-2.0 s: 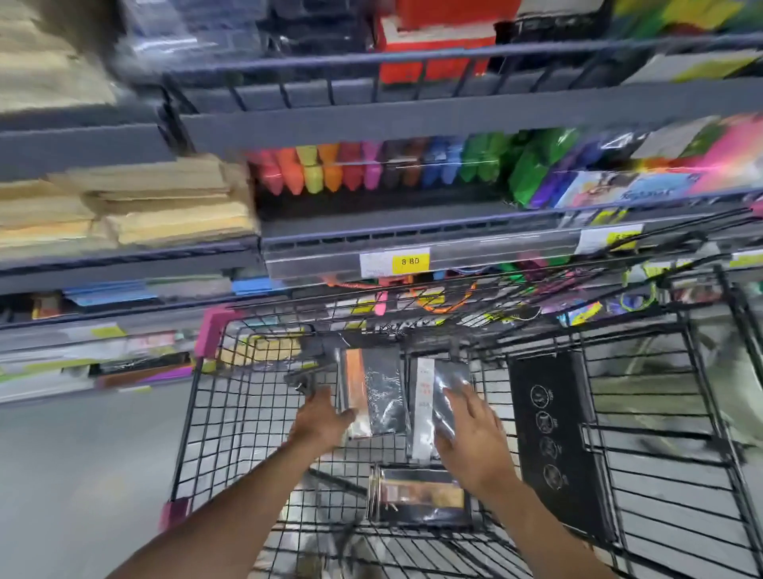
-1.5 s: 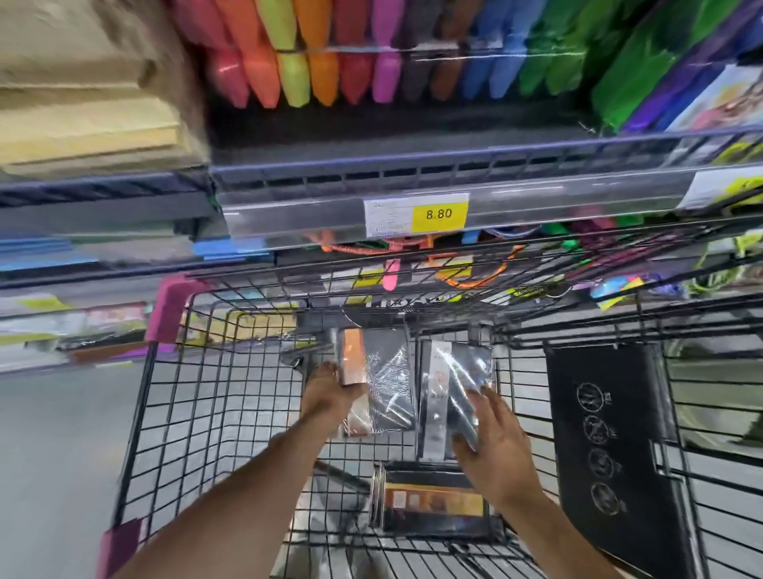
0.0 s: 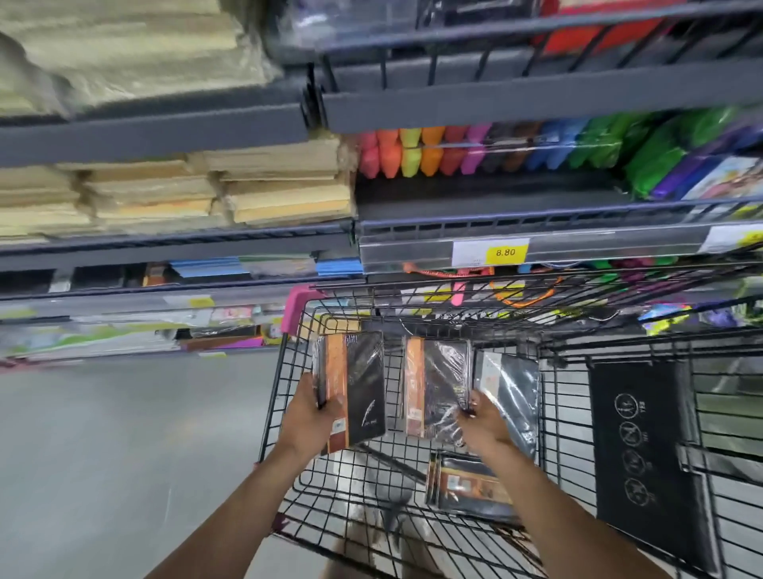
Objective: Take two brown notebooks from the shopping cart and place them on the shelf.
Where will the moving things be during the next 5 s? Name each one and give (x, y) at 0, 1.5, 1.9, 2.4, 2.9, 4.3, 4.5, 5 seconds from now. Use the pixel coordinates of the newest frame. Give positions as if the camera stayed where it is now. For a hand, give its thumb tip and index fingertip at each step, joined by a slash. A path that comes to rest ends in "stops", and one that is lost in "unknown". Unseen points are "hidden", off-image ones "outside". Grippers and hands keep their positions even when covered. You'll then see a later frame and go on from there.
black notebook with orange-brown stripe: (353, 389) outside outside outside outside outside outside outside
black notebook with orange-brown stripe: (436, 388) (4, 525) outside outside outside outside outside outside
left hand: (339, 396)/(329, 384) outside outside outside outside outside outside outside
right hand: (459, 414)/(471, 387) (65, 573)/(68, 512) outside outside outside outside outside outside

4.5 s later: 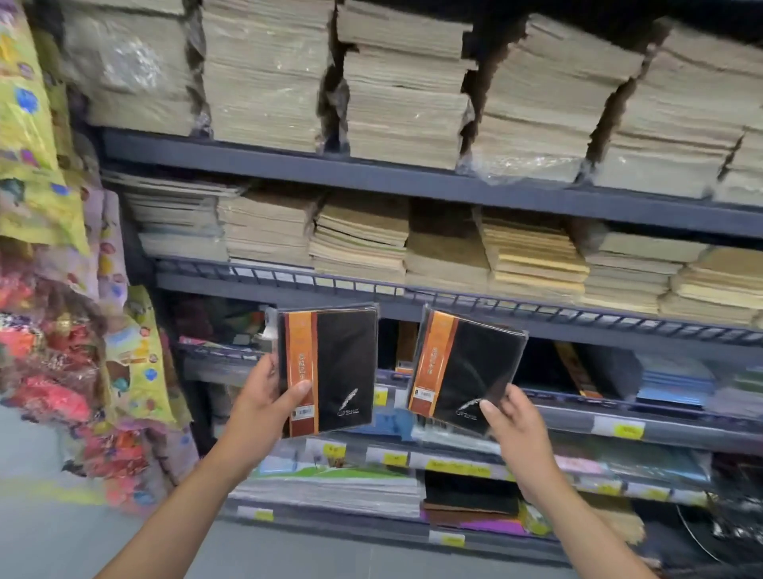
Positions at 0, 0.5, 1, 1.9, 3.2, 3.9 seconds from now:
black notebook with orange-brown stripe: (329, 370) (331, 408) (325, 422) (352, 411) (427, 337) (431, 354)
black notebook with orange-brown stripe: (466, 371) (445, 402) (440, 334) (428, 352) hidden hidden
left hand: (308, 385)/(305, 363) (310, 422)/(305, 401) (305, 433)/(300, 416) (332, 409)/(329, 399) (422, 333)/(399, 337) (402, 388)/(391, 363)
right hand: (480, 404)/(479, 379) (465, 426)/(466, 402) (460, 334)/(461, 334) (457, 353)/(463, 347) (479, 413)/(502, 381) (480, 414)/(504, 383)

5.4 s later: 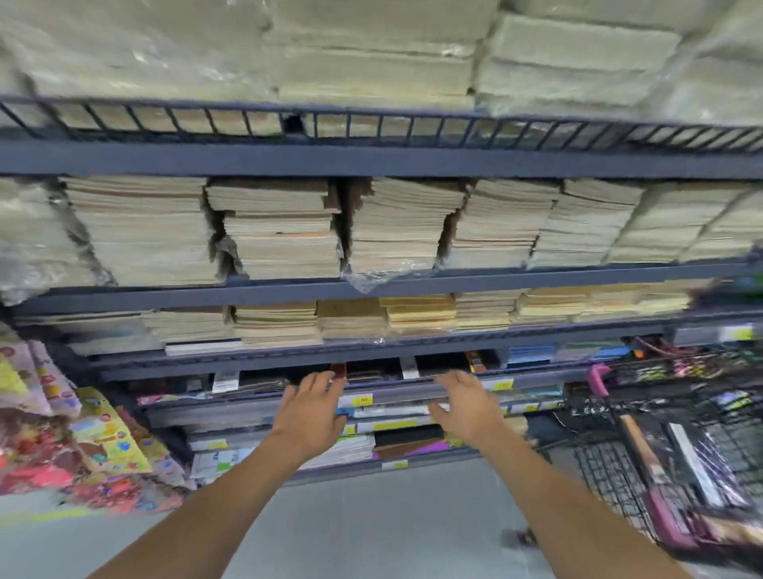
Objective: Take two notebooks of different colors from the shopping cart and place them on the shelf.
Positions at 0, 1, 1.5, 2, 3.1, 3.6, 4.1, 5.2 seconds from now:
black notebook with orange-brown stripe: (653, 446) (653, 446) (653, 446) (653, 446) (653, 446) (653, 446) (649, 441) (702, 433)
black notebook with orange-brown stripe: hidden hidden hidden hidden hidden hidden (663, 438) (736, 443)
left hand: (348, 411)/(346, 375) outside outside outside (666, 451)/(618, 440) (646, 457)/(614, 447) (649, 450)/(647, 442) (703, 445)/(687, 434)
right hand: (433, 401)/(439, 373) outside outside outside outside/(751, 445) (748, 463)/(735, 446) (690, 461)/(682, 446) outside/(753, 450)

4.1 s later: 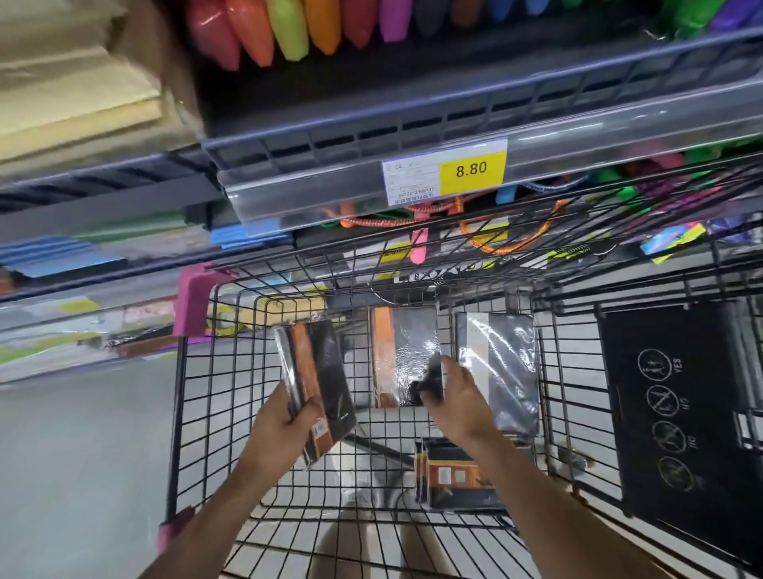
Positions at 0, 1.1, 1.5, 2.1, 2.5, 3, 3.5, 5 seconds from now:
black notebook with orange-brown stripe: (317, 387) (313, 417) (256, 483) outside hidden hidden hidden outside
black notebook with orange-brown stripe: (405, 356) (452, 399) (511, 428) outside hidden hidden hidden outside
left hand: (319, 398)/(320, 386) (297, 445)/(288, 418) (211, 539)/(199, 476) outside unknown
right hand: (421, 396)/(436, 365) (483, 442)/(490, 405) (557, 505)/(548, 470) outside unknown

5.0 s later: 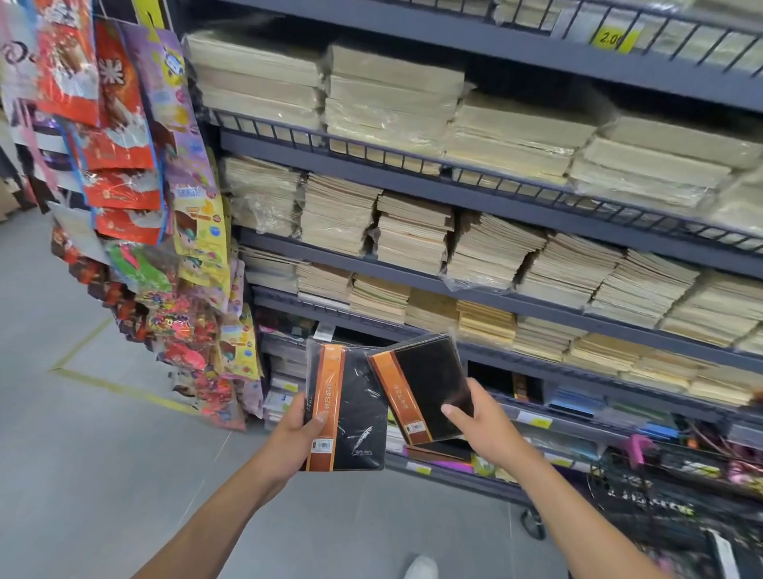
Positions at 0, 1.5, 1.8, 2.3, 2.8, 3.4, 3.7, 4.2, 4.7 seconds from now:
black notebook with orange-brown stripe: (347, 407) (375, 424) (364, 425) (353, 430) (349, 433) (393, 399) (410, 378) (415, 367) (413, 368)
black notebook with orange-brown stripe: (421, 389) (425, 406) (427, 385) (418, 348) (415, 347) hidden hidden hidden hidden
left hand: (323, 413)/(330, 400) (359, 405)/(362, 397) (351, 405)/(353, 396) (340, 410)/(343, 399) (334, 408)/(339, 403) (384, 367)/(387, 371) (403, 348)/(401, 348) (408, 337)/(398, 335) (408, 337)/(398, 336)
right hand: (442, 403)/(444, 386) (427, 418)/(431, 409) (434, 392)/(441, 378) (420, 350)/(432, 341) (420, 349)/(438, 346) (438, 399)/(452, 386) stops

